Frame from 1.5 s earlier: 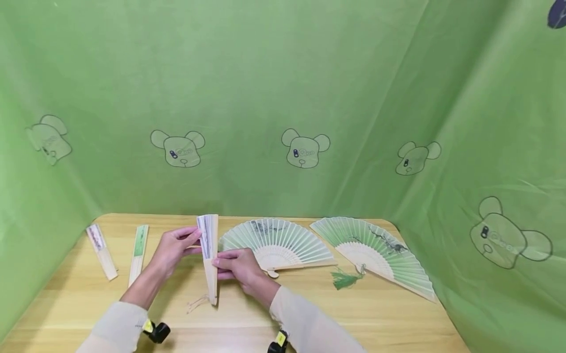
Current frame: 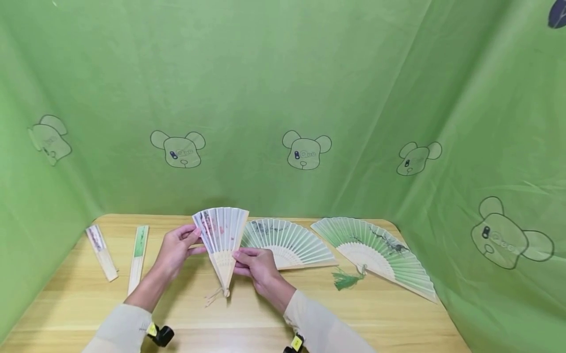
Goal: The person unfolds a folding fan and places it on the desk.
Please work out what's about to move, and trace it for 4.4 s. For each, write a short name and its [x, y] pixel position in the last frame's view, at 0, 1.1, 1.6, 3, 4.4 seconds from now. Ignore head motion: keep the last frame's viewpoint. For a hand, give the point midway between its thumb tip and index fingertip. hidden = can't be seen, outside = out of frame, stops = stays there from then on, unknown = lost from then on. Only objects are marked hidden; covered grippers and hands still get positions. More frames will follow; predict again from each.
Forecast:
white folding fan with pink blossoms: [222, 244] [226, 241] [226, 238] [234, 233] [233, 231]
right hand: [249, 251] [256, 248] [258, 245] [269, 244] [273, 245]

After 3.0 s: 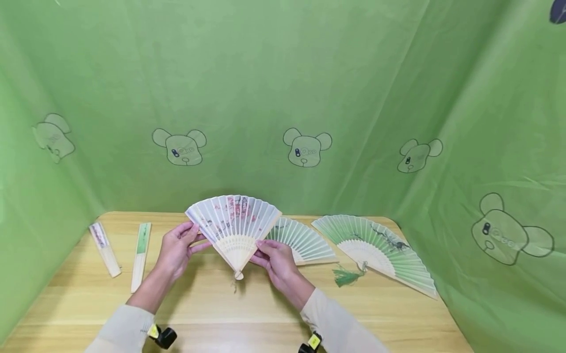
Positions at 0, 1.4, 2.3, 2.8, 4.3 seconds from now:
left hand: [215, 223] [211, 224] [210, 223] [208, 224] [205, 234]
right hand: [270, 242] [274, 242] [279, 242] [280, 241] [287, 248]

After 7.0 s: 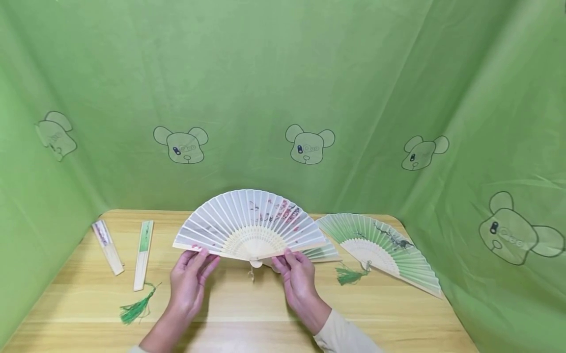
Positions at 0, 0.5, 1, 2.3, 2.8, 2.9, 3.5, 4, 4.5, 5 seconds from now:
white folding fan with pink blossoms: [252, 224] [252, 224] [246, 222] [225, 231] [219, 232] [219, 233] [217, 236] [212, 237] [203, 238] [196, 240]
left hand: [221, 246] [230, 248] [222, 247] [200, 259] [194, 262] [195, 261] [194, 264] [189, 265] [179, 269] [175, 274]
right hand: [300, 250] [300, 247] [299, 248] [279, 254] [272, 255] [272, 254] [269, 251] [264, 248] [259, 245] [254, 244]

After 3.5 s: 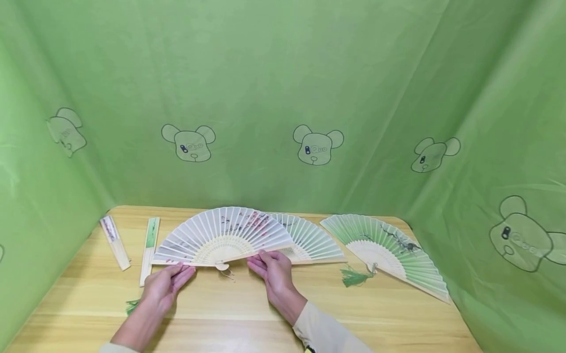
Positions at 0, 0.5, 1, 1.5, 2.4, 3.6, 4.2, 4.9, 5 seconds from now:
white folding fan with pink blossoms: [222, 234] [218, 235] [209, 236] [202, 238] [209, 234] [202, 241] stops
left hand: [200, 262] [195, 262] [184, 267] [180, 271] [188, 264] [180, 268] [179, 272] stops
right hand: [274, 251] [269, 248] [264, 244] [259, 244] [260, 243] [254, 250] stops

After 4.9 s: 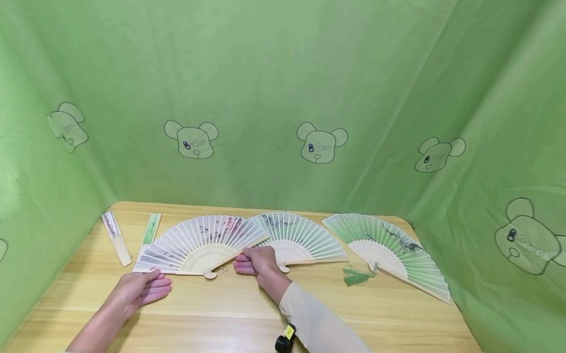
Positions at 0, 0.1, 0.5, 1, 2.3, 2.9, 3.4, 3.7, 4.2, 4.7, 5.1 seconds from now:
green folding fan with green tassel: [149, 238] [149, 238] [149, 238] [149, 238] [149, 238] [146, 238] [146, 239] [144, 240] [141, 241] [137, 237] [142, 236]
left hand: [179, 272] [179, 273] [179, 273] [177, 267] [165, 232] [169, 235] [167, 237] [165, 238] [164, 237] [162, 232] [165, 223]
right hand: [257, 249] [256, 250] [254, 252] [257, 250] [246, 245] [234, 241] [231, 242] [231, 243] [228, 243] [223, 244] [221, 243]

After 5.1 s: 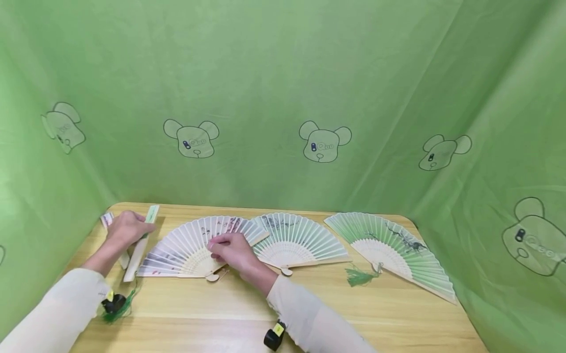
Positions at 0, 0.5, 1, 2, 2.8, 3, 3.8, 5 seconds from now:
green folding fan with green tassel: [142, 242] [153, 241] [159, 242] [172, 246] [179, 247] [180, 248] [191, 247] [219, 246]
left hand: [166, 225] [174, 223] [180, 223] [190, 228] [195, 227] [195, 228] [202, 230] [230, 235]
right hand: [223, 244] [217, 244] [211, 245] [197, 252] [197, 254] [198, 255] [211, 255] [237, 256]

